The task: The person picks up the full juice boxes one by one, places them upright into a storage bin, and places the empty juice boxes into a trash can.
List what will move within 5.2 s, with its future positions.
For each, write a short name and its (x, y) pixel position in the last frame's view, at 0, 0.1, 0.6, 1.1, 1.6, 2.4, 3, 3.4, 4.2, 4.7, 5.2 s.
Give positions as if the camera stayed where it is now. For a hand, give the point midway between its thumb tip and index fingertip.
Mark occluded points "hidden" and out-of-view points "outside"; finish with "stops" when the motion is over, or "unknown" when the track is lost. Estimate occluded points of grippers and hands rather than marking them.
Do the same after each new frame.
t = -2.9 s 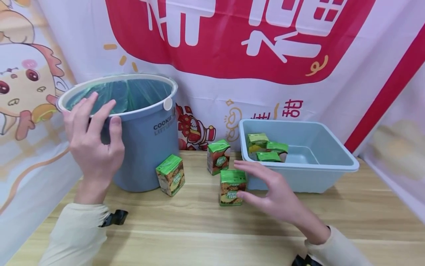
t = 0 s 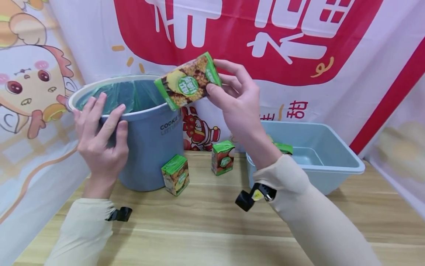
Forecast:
pineapple juice box: (188, 82) (182, 78) (151, 76) (149, 88) (147, 95) (147, 98) hidden hidden hidden hidden hidden
right hand: (208, 73) (202, 69) (163, 69) (152, 84) (148, 90) (147, 93) (147, 93) (148, 93) (199, 104) (205, 131) (208, 143)

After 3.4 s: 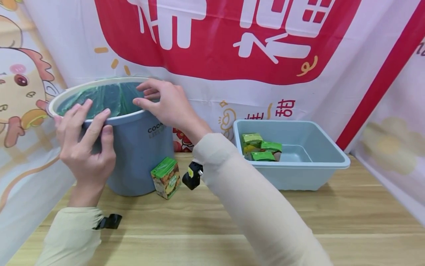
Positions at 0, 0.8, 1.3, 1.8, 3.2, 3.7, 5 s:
red and green juice box: (209, 160) (209, 160) (209, 160) (205, 160) (189, 152) (188, 126) (161, 72)
right hand: (133, 96) (186, 105) (194, 132) (197, 144) (189, 139) (193, 112) (185, 61)

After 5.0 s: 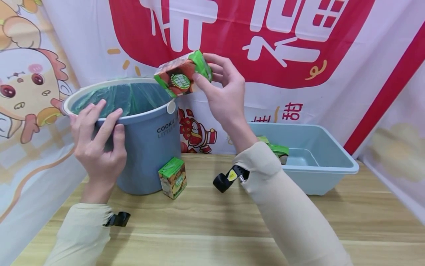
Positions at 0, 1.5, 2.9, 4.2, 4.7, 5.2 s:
red and green juice box: (183, 75) (154, 96) hidden hidden hidden hidden
right hand: (197, 63) (156, 93) (156, 99) (174, 151) (169, 163) (167, 165)

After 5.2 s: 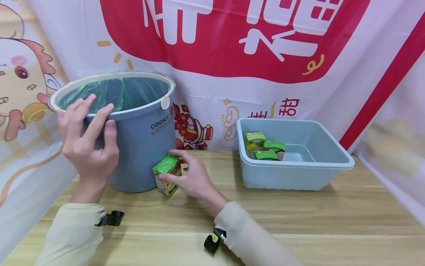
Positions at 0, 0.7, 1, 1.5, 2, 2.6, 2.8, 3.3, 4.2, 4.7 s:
yellow-brown and green juice box: (167, 175) (178, 171) (182, 161) (187, 141) (190, 115) (180, 87) (173, 83) (164, 76) (136, 92) (134, 98)
right hand: (162, 162) (174, 160) (180, 150) (187, 128) (195, 102) (196, 73) (186, 68) (173, 63) (132, 85) (129, 89)

